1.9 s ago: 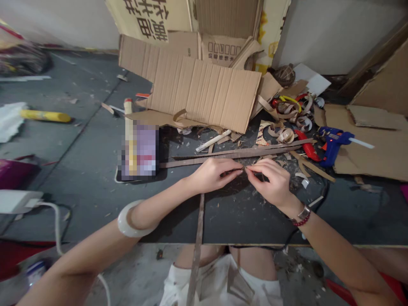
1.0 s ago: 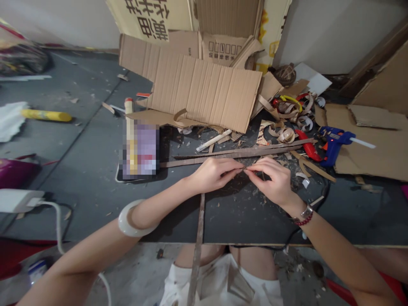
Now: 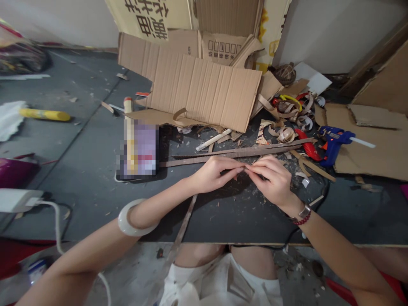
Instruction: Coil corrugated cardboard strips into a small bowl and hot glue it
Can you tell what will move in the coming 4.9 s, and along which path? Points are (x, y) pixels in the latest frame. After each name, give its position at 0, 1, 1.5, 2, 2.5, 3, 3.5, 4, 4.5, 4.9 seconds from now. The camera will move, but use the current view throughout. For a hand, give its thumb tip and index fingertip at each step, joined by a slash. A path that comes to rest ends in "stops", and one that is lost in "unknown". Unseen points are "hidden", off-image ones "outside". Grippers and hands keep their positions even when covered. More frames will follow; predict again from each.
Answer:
corrugated cardboard strip: (184, 227) (165, 222) (167, 219) (166, 220) (167, 217) (167, 217) (172, 212) (175, 210) (179, 209) (180, 208)
left hand: (241, 170)/(247, 172) (244, 179)/(250, 182) (243, 174)/(245, 180) (242, 171)/(242, 180) (239, 171)/(244, 175) (241, 175)/(245, 179) (243, 179)/(244, 183) (241, 179)/(242, 182) (241, 174)/(245, 175) (241, 176)/(246, 176)
right hand: (250, 171)/(245, 171) (247, 175)/(249, 179) (246, 175)/(239, 165) (248, 172)/(241, 167) (249, 172)/(246, 169) (247, 174)/(247, 171) (243, 179)/(243, 175) (242, 180)/(236, 177) (246, 174)/(243, 172) (243, 176)/(247, 176)

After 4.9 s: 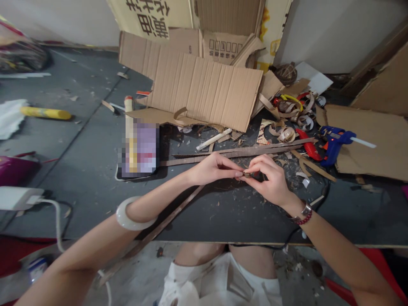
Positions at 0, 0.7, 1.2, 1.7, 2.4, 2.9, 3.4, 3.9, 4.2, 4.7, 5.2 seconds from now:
corrugated cardboard strip: (180, 207) (183, 207) (186, 208) (189, 205) (195, 205) (196, 204) (199, 204) (205, 205) (206, 204) (206, 203) (215, 203)
left hand: (242, 175)/(246, 176) (244, 185)/(249, 182) (247, 182)/(248, 178) (245, 173)/(245, 165) (243, 178)/(250, 176) (244, 184)/(249, 182) (243, 183)/(246, 182) (245, 177)/(247, 182) (245, 183)/(249, 182) (244, 184)/(246, 185) (243, 178)/(245, 183)
right hand: (244, 176)/(247, 175) (243, 179)/(250, 183) (243, 179)/(245, 178) (244, 177)/(239, 172) (246, 176)/(245, 174) (242, 179)/(246, 179) (244, 182)/(236, 177) (244, 181)/(246, 176) (241, 182)/(249, 178) (243, 184)/(236, 178) (242, 184)/(245, 177)

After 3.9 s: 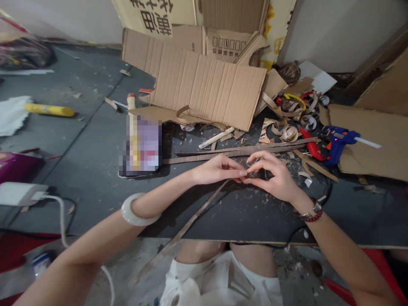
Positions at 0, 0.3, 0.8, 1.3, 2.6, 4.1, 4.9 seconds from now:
corrugated cardboard strip: (208, 203) (209, 203) (209, 202) (218, 201) (217, 199) (222, 201) (222, 201)
left hand: (248, 176)/(249, 181) (247, 182)/(252, 181) (247, 183)/(248, 184) (246, 177)/(248, 182) (247, 178)/(249, 182) (248, 182)/(248, 185) (249, 185)/(246, 188)
right hand: (246, 180)/(248, 175) (244, 181)/(252, 177) (245, 183)/(239, 177) (245, 182)/(248, 176) (245, 187)/(244, 179) (244, 186)/(254, 176) (242, 187)/(248, 178)

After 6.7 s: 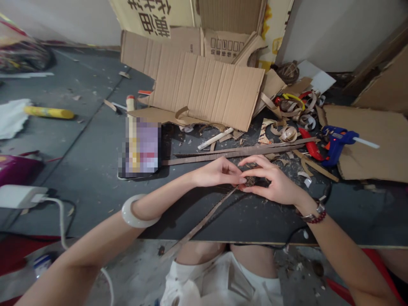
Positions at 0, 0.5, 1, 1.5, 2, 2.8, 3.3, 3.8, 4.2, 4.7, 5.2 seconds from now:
corrugated cardboard strip: (222, 201) (224, 202) (220, 197) (217, 195) (218, 193) (214, 191) (207, 188) (205, 189) (221, 187) (228, 192) (225, 191)
left hand: (245, 182)/(245, 188) (245, 186)/(243, 190) (247, 193)/(249, 196) (249, 188)/(245, 193) (249, 178)/(244, 184) (250, 170)/(249, 175) (247, 165)/(238, 171) (246, 164)/(237, 169) (248, 171)/(243, 179) (247, 175)/(252, 175) (247, 177)/(242, 170)
right hand: (245, 189)/(239, 181) (243, 193)/(241, 185) (243, 190)/(252, 183) (242, 189)/(250, 182) (242, 183)/(243, 170) (245, 174)/(242, 169) (245, 176)/(246, 174) (247, 174)/(248, 172) (249, 172)/(246, 169) (247, 172)/(242, 169) (251, 171)/(240, 163)

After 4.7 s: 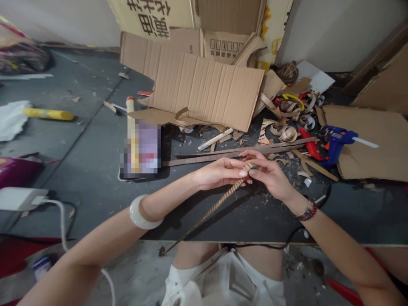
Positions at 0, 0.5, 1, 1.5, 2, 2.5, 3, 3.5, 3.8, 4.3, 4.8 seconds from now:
corrugated cardboard strip: (229, 192) (226, 191) (221, 185) (225, 184) (223, 185) (225, 185) (227, 183) (225, 184) (226, 184) (227, 181) (229, 182)
left hand: (248, 175)/(253, 175) (248, 178)/(243, 171) (249, 177)/(247, 181) (247, 172)/(247, 178) (248, 168)/(245, 179) (247, 168)/(246, 176) (248, 166)/(245, 175) (248, 166)/(243, 175) (249, 168)/(244, 177) (246, 166)/(242, 177) (247, 167)/(246, 176)
right hand: (248, 173)/(243, 169) (252, 172)/(241, 164) (246, 178)/(244, 174) (249, 177)/(248, 171) (248, 173)/(247, 167) (250, 171)/(249, 165) (250, 172)/(249, 164) (247, 175)/(247, 167) (246, 175)/(245, 169) (251, 168)/(253, 167) (250, 168)/(252, 165)

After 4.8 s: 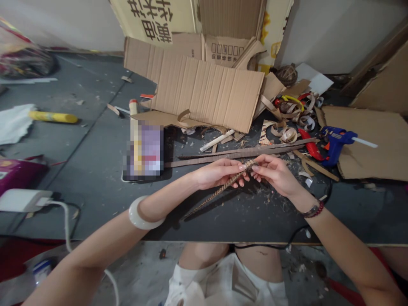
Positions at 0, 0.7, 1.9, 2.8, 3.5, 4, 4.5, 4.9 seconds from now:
corrugated cardboard strip: (231, 182) (229, 179) (231, 179) (236, 182) (245, 185) (249, 169) stops
left hand: (248, 167)/(248, 176) (247, 165)/(252, 172) (245, 168)/(245, 179) (248, 172)/(250, 182) (251, 177)/(250, 163) (251, 172)/(254, 161) (248, 169)/(252, 163) (249, 172)/(250, 164)
right hand: (252, 168)/(253, 165) (250, 167)/(254, 169) (251, 169)/(251, 166) (253, 168)/(253, 167) (252, 168)/(249, 170) (246, 179)/(242, 167) (243, 178)/(243, 168) (244, 178)/(245, 166)

